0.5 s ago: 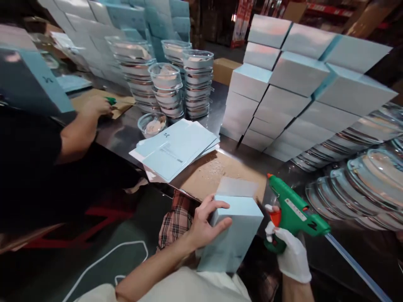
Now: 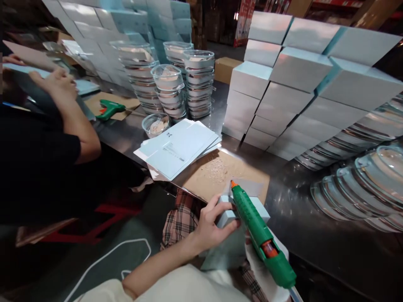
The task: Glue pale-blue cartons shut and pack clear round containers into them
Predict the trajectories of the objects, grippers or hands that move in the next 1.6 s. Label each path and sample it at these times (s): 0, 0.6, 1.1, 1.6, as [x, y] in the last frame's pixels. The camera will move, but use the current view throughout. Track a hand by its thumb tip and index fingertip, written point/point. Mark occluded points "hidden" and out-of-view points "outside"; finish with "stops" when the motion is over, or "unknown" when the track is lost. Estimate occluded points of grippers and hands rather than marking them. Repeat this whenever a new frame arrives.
green hot glue gun: [284, 208] [275, 206] [270, 196] [270, 196]
pale-blue carton: [227, 237] [227, 224] [236, 232] [230, 239]
left hand: [238, 220]/[236, 211] [222, 213]/[221, 203] [229, 226]/[228, 213] [221, 219]/[223, 212]

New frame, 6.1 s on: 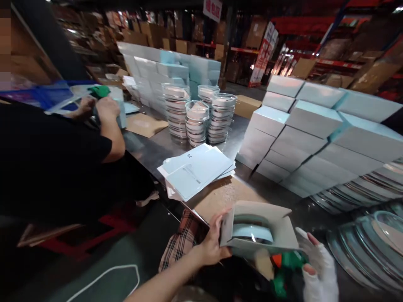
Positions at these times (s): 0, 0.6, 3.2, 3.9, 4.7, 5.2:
pale-blue carton: [258, 233] [252, 240] [256, 285] [248, 281] [255, 163] [274, 107]
left hand: [232, 262]/[226, 213] [234, 250]/[230, 222] [251, 263]/[246, 251] [245, 249]/[244, 249] [196, 201]/[189, 180] [175, 201]/[170, 184]
right hand: [306, 267]/[309, 241] [266, 232]/[284, 225] [280, 248]/[276, 238] [265, 272]/[261, 255] [263, 183]/[262, 178] [271, 116]/[283, 100]

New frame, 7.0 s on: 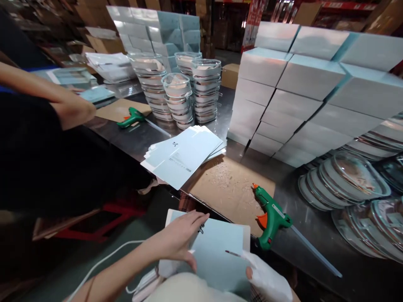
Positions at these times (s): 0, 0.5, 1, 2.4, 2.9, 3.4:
pale-blue carton: [214, 252] [243, 231] [241, 240] [234, 235] [228, 230] [230, 223]
left hand: [200, 269]/[211, 219] [202, 245]/[208, 215] [221, 256]/[223, 227] [240, 226]/[236, 213] [224, 219]/[220, 207] [223, 220]/[220, 204]

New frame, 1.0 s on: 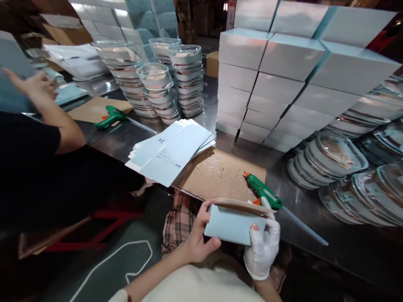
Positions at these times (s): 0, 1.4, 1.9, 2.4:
pale-blue carton: [236, 225] [228, 221] [221, 216] [219, 212]
left hand: [216, 242]/[217, 215] [233, 211]/[229, 200] [217, 207]/[213, 196] [215, 208]/[212, 193]

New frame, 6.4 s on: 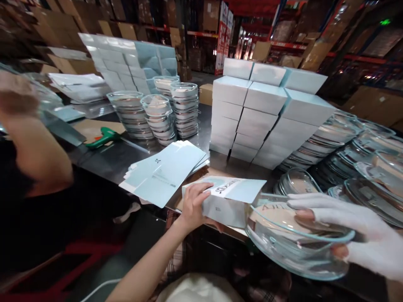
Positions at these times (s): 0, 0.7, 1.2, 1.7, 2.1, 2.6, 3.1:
pale-blue carton: [225, 201] [212, 217] [219, 213] [203, 217] [215, 210] [225, 205] [228, 207]
clear round container: [296, 235] [252, 207] [247, 205] [242, 203] [229, 199] [220, 206] [227, 209]
left hand: [225, 231]/[211, 192] [217, 246]/[209, 198] [206, 235]/[221, 206] [204, 236]/[205, 193] [123, 229]/[124, 241] [200, 233]/[200, 199] [197, 232]/[209, 206]
right hand: [328, 245]/[297, 218] [271, 220]/[262, 178] unknown

